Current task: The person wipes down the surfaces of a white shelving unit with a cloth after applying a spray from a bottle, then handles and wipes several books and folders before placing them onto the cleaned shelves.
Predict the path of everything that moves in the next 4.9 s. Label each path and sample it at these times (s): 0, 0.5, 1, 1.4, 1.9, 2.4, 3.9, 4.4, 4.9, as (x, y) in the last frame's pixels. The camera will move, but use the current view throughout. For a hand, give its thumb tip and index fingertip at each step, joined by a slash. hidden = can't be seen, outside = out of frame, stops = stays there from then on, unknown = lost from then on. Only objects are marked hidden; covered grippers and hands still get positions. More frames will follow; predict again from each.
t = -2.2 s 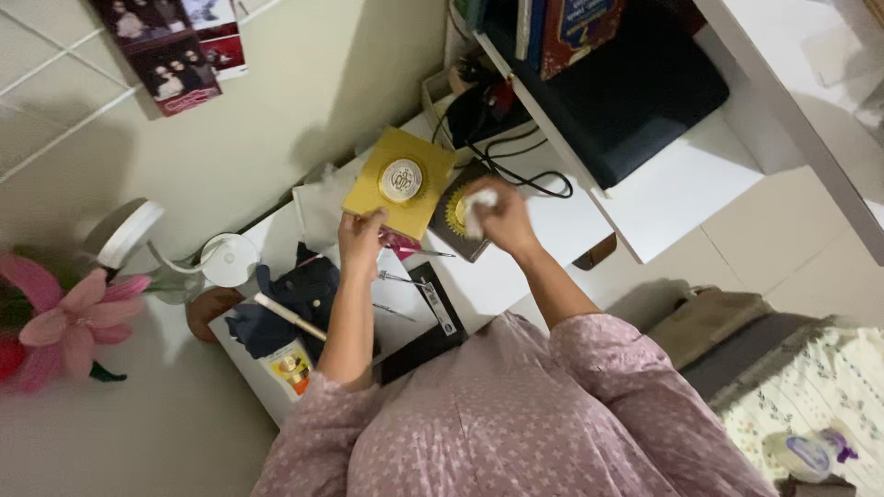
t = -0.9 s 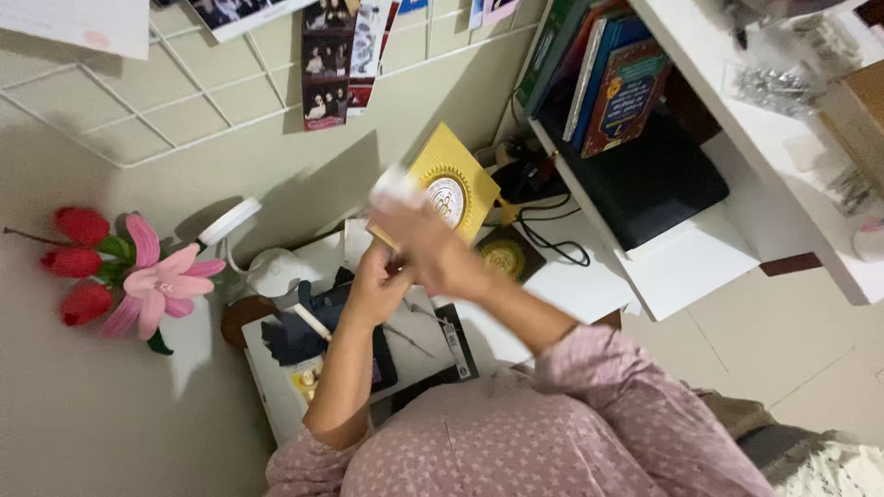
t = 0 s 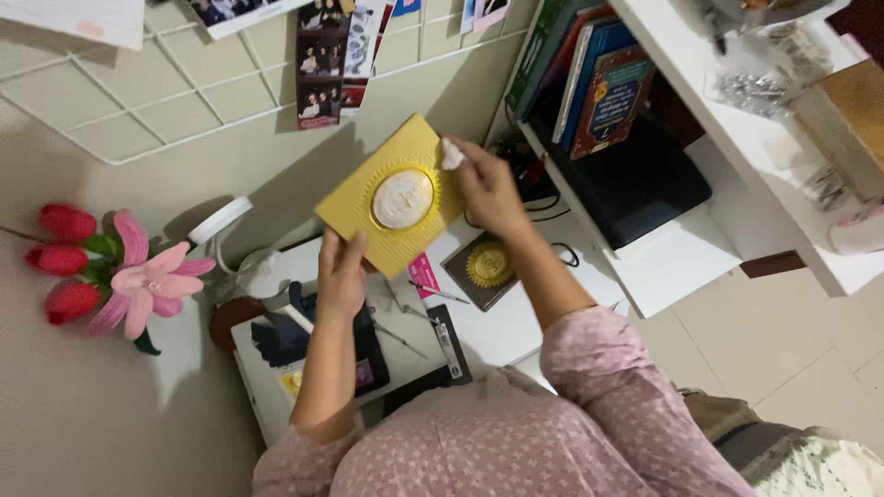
yellow book with tassel: (396, 197) (400, 214) (376, 211) (397, 213) (488, 269) (572, 162) (628, 110) (623, 106) (616, 115)
small white wiping cloth: (450, 153) (381, 191) (414, 153) (452, 185) hidden hidden hidden hidden (470, 192)
left hand: (364, 233)/(362, 215) (409, 221)/(431, 223) (406, 220)/(433, 227) (414, 221)/(441, 236) (448, 221)/(458, 219) (571, 119)/(560, 116) (617, 72)/(615, 58) (602, 102)/(597, 87) (567, 133)/(563, 125)
right hand: (462, 169)/(447, 135) (394, 205)/(371, 156) (402, 200)/(388, 149) (430, 228)/(459, 173) (481, 239)/(474, 226) (550, 220)/(518, 210) (595, 164)/(616, 140) (571, 174)/(607, 129) (549, 192)/(548, 175)

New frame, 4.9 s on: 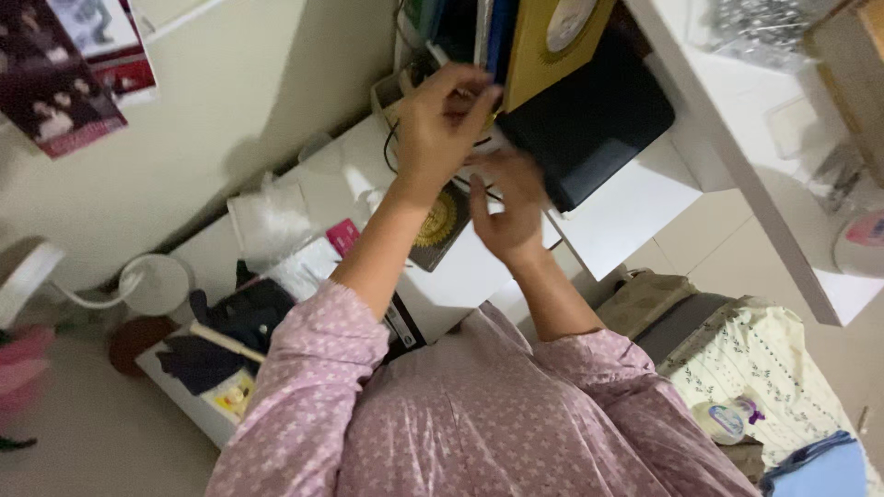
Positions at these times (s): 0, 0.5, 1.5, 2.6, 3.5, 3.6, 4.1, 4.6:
dark brown book with gold emblem: (438, 221) (427, 233) (273, 312) (322, 307) (469, 442) (458, 414) (457, 345) (408, 337)
small white wiping cloth: (372, 202) (381, 224) hidden (279, 458) outside outside (590, 437) (352, 429)
left hand: (488, 100)/(481, 86) (397, 249)/(371, 221) (269, 332)/(273, 322) (280, 353)/(314, 327) (436, 494)/(446, 430) (415, 483)/(430, 424) (376, 458)/(314, 387) (341, 409)/(336, 345)
right hand: (476, 181)/(471, 161) (437, 244)/(461, 203) (377, 209)/(364, 186) (298, 412)/(247, 377) outside/(490, 447) outside (516, 362)/(517, 318) (365, 394)/(326, 365)

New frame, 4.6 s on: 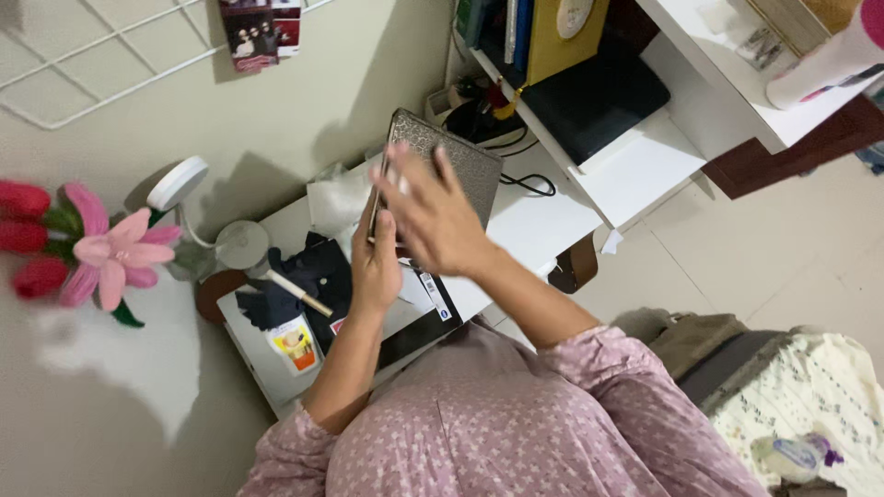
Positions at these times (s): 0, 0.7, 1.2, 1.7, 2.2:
dark brown book with gold emblem: (439, 186) (512, 114) (571, 26) (574, 4) (558, 11)
small white wiping cloth: (398, 182) (564, 168) (552, 102) (518, 106) (467, 180)
left hand: (386, 213)/(386, 179) (482, 47)/(462, 13) (564, 13)/outside outside (438, 133)/(434, 117)
right hand: (403, 221)/(380, 173) (518, 158)/(524, 135) (554, 96)/(570, 47) (528, 118)/(522, 60) (472, 189)/(454, 170)

